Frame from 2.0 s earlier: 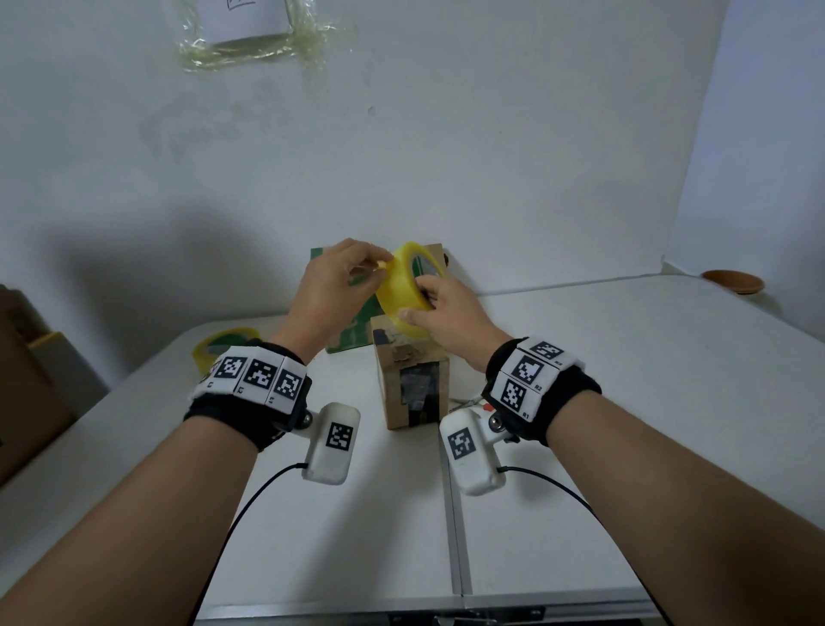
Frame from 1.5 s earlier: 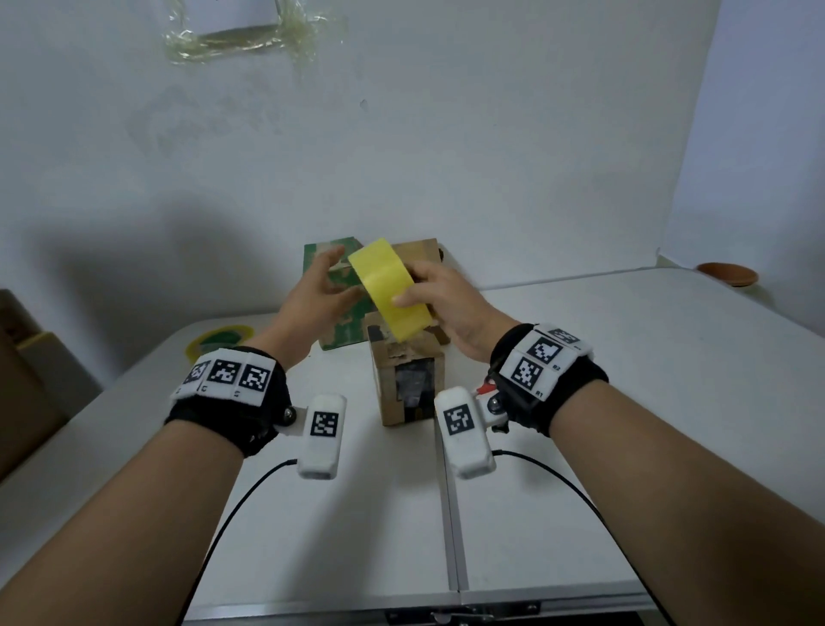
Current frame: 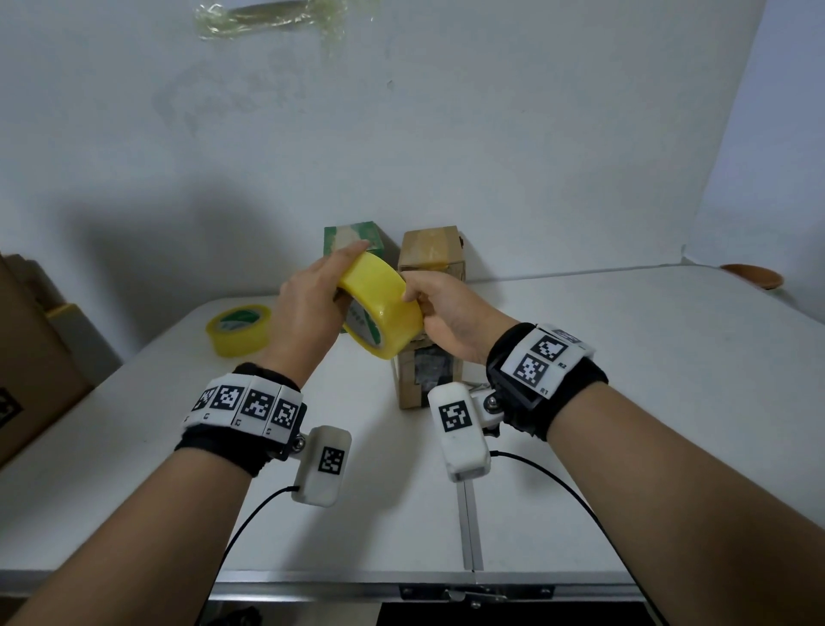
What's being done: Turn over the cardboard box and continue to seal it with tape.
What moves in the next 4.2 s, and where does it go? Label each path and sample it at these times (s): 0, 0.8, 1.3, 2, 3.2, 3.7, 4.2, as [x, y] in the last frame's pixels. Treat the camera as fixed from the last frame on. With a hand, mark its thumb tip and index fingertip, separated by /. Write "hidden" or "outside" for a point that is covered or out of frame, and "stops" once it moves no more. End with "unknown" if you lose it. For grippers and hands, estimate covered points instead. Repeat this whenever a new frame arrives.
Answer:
yellow tape roll: [379, 305] [384, 302] [376, 296] [400, 276] [415, 274] [419, 271] [436, 261]
left hand: [344, 291]/[366, 243] [347, 287]/[364, 240] [349, 289]/[356, 249] [381, 258]/[377, 261] [394, 256]/[394, 251] [386, 252]/[381, 260] [364, 236]/[354, 248]
right hand: [394, 300]/[385, 281] [397, 284]/[398, 274] [382, 301]/[378, 296] [390, 289]/[393, 275] [410, 282]/[411, 268] [412, 278]/[411, 258] [435, 261]/[431, 242]

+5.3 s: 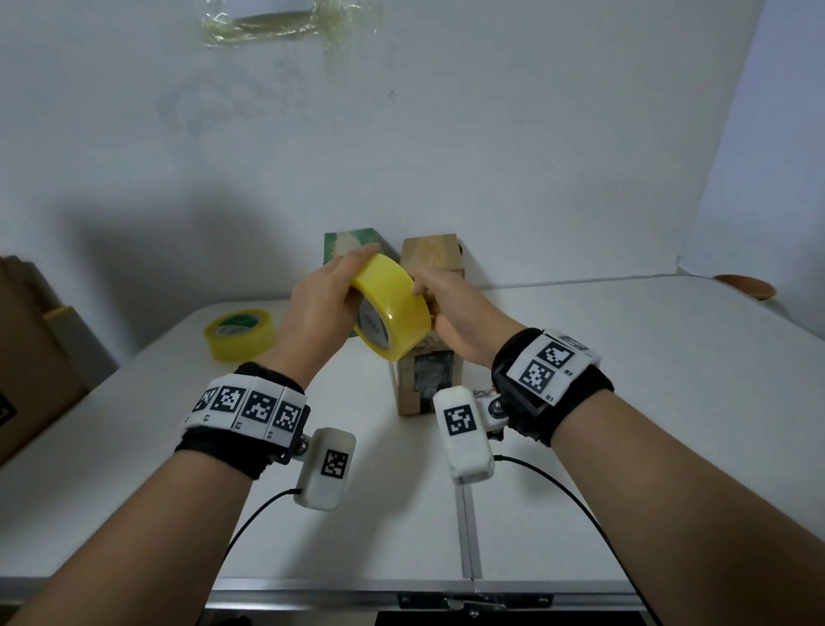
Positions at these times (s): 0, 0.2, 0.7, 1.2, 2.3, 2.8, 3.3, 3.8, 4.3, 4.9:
yellow tape roll: [389, 307] [389, 306] [397, 275] [406, 284] [349, 304] [330, 314] [323, 300] [241, 372] [220, 380] [220, 380]
yellow tape roll: [240, 334] [240, 334] [240, 334] [240, 334] [240, 334] [240, 334] [240, 334] [240, 334] [255, 327] [289, 257]
left hand: [352, 283]/[372, 242] [349, 283]/[367, 242] [298, 298]/[314, 279] [385, 268]/[386, 247] [324, 290]/[336, 248] [314, 294]/[327, 259] [301, 288]/[309, 256] [216, 342]/[217, 343] [264, 326]/[245, 326] [286, 282]/[290, 267]
right hand: [405, 290]/[405, 280] [411, 311]/[399, 309] [391, 286]/[399, 265] [394, 291]/[401, 277] [368, 284]/[384, 286] [364, 301]/[378, 293] [341, 279]/[332, 289] [320, 309]/[328, 309] [308, 282]/[302, 280] [345, 240]/[341, 228]

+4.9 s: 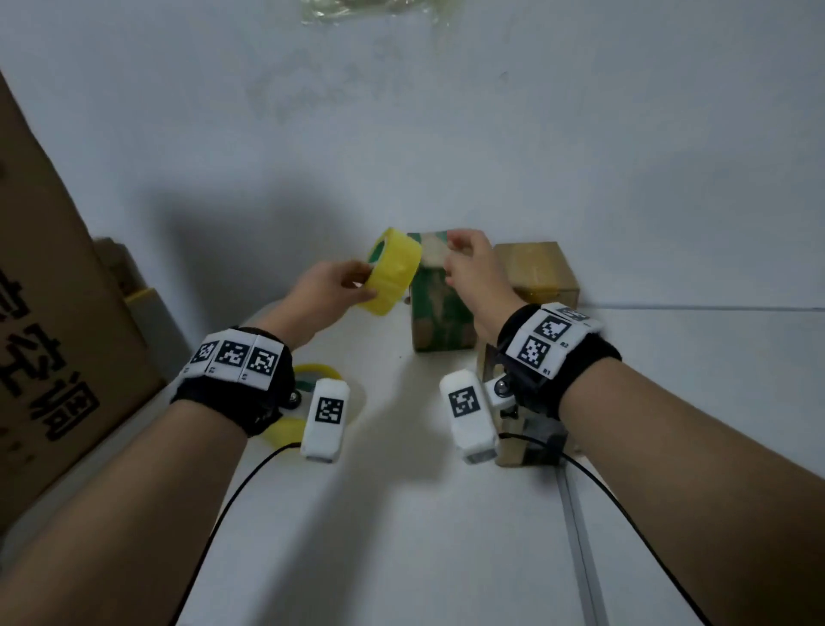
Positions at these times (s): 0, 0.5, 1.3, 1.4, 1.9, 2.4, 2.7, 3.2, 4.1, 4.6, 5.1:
yellow tape roll: [391, 271] [504, 281] [659, 327] [664, 334] [649, 366] [632, 361] [624, 359] [619, 320] [618, 363] [571, 349] [566, 346]
small cardboard box with black tape: [526, 419] [526, 419] [535, 403] [537, 400] [528, 408] [516, 407] stops
left hand: [374, 292]/[378, 276] [469, 283]/[470, 268] [515, 338]/[497, 317] [521, 339]/[498, 318] [491, 338]/[474, 352] [590, 265]/[551, 272] [563, 255]/[539, 264] [515, 239]/[507, 255] [462, 310]/[460, 316] [460, 344]/[458, 346] [472, 372]/[468, 378]
right hand: [446, 250]/[441, 234] [503, 233]/[483, 231] [629, 238]/[619, 244] [625, 244]/[617, 248] [575, 267]/[577, 276] [589, 261]/[560, 268] [573, 262]/[561, 254] [562, 229]/[567, 277] [563, 272]/[586, 308] [529, 268]/[533, 284] [522, 277]/[533, 286]

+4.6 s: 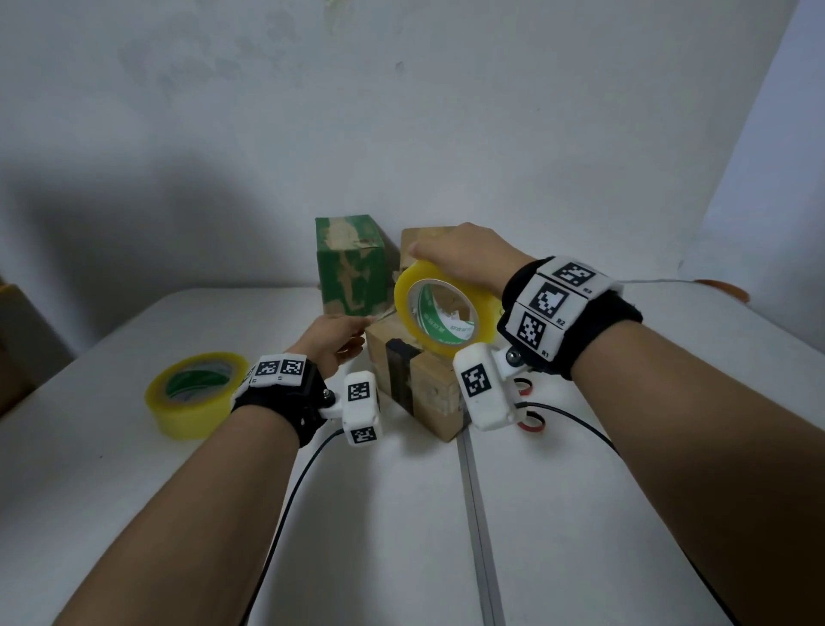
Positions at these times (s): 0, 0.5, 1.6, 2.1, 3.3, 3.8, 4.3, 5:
yellow tape roll: [446, 308] [444, 308] [442, 307] [442, 305] [488, 330] [504, 414] [507, 435] [497, 425]
small cardboard box with black tape: [419, 378] [419, 378] [419, 378] [426, 384] [441, 382] [437, 365] [443, 361] [441, 356]
left hand: [369, 322]/[367, 324] [381, 347]/[376, 353] [368, 309]/[382, 339] [399, 331]/[385, 340] [452, 375]/[434, 342] [449, 369]/[415, 341] [448, 369]/[419, 332] [400, 338]/[408, 320]
right hand: [418, 242]/[426, 259] [414, 252]/[427, 261] [427, 254]/[422, 249] [412, 252]/[425, 270] [484, 257]/[490, 295] [498, 341]/[482, 388] [498, 368]/[487, 420] [484, 355]/[488, 373]

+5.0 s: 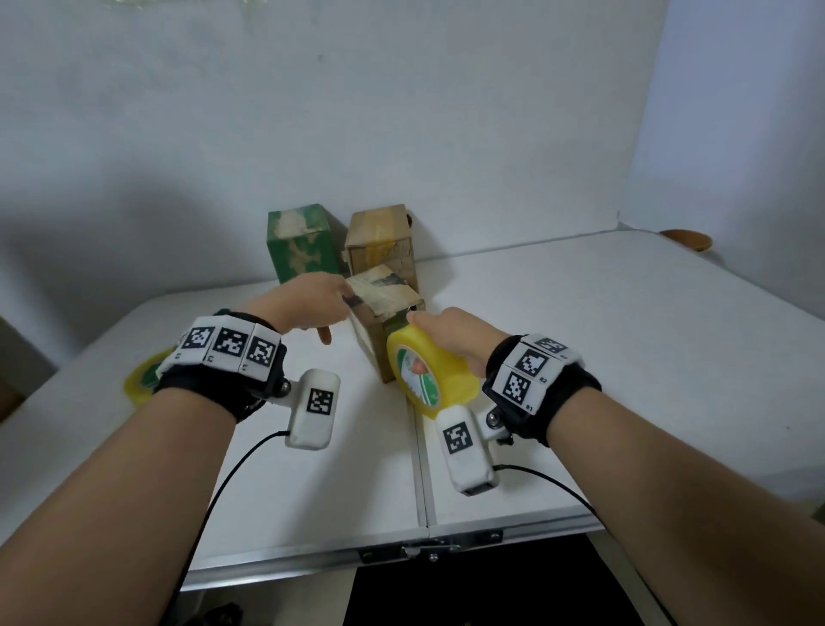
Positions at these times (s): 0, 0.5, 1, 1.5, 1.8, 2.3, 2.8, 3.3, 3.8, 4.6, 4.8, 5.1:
yellow tape roll: [432, 370] [433, 365] [434, 366] [390, 263] [346, 246] [346, 245] [353, 250] [378, 311] [403, 352] [408, 374] [409, 376] [405, 319]
small cardboard box with black tape: [384, 320] [387, 321] [387, 318] [355, 323] [361, 343] [367, 344] [369, 344] [367, 345] [367, 327] [371, 330] [369, 329] [360, 333]
left hand: [341, 307]/[350, 292] [380, 304]/[390, 282] [399, 332]/[394, 284] [351, 289]/[350, 296] [328, 281]/[321, 293] [369, 325]/[338, 274] [368, 330]/[332, 290] [357, 319]/[323, 288] [370, 315]/[331, 280] [374, 325]/[379, 272] [377, 318]/[384, 274] [360, 280]/[371, 263]
right hand: [410, 310]/[423, 328] [418, 307]/[421, 329] [417, 305]/[421, 328] [394, 205]/[382, 224] [341, 190]/[345, 222] [346, 190]/[331, 235] [351, 186]/[335, 236] [373, 239]/[356, 284] [402, 293]/[385, 337] [403, 317]/[395, 362] [404, 318]/[397, 359] [399, 261]/[392, 303]

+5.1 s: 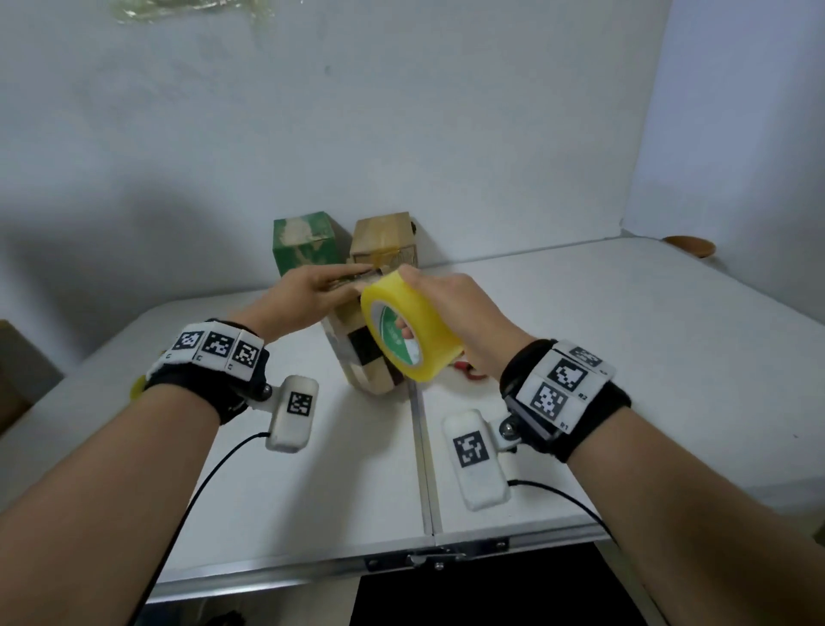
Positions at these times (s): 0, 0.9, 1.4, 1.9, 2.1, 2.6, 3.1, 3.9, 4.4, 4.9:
yellow tape roll: [410, 325] [352, 264] [357, 266] [371, 299] [370, 336] [402, 340] [404, 371] [417, 379] stops
small cardboard box with black tape: [365, 339] [368, 342] [370, 342] [378, 347] [354, 335] [382, 334] [394, 319] stops
left hand: [365, 287]/[376, 270] [369, 345]/[347, 293] [366, 345]/[353, 297] [363, 344]/[355, 308] [351, 339]/[339, 329] [380, 338]/[376, 299] [386, 334]/[373, 289] [379, 286]/[390, 266] [385, 298]/[389, 283] [388, 308]/[391, 289]
right hand: [404, 268]/[397, 310] [334, 205]/[339, 255] [350, 226]/[337, 252] [352, 239]/[338, 276] [346, 269]/[343, 311] [388, 282]/[378, 313] [394, 319]/[384, 346] [405, 329]/[405, 351] [400, 320]/[403, 355] [473, 368]/[452, 352]

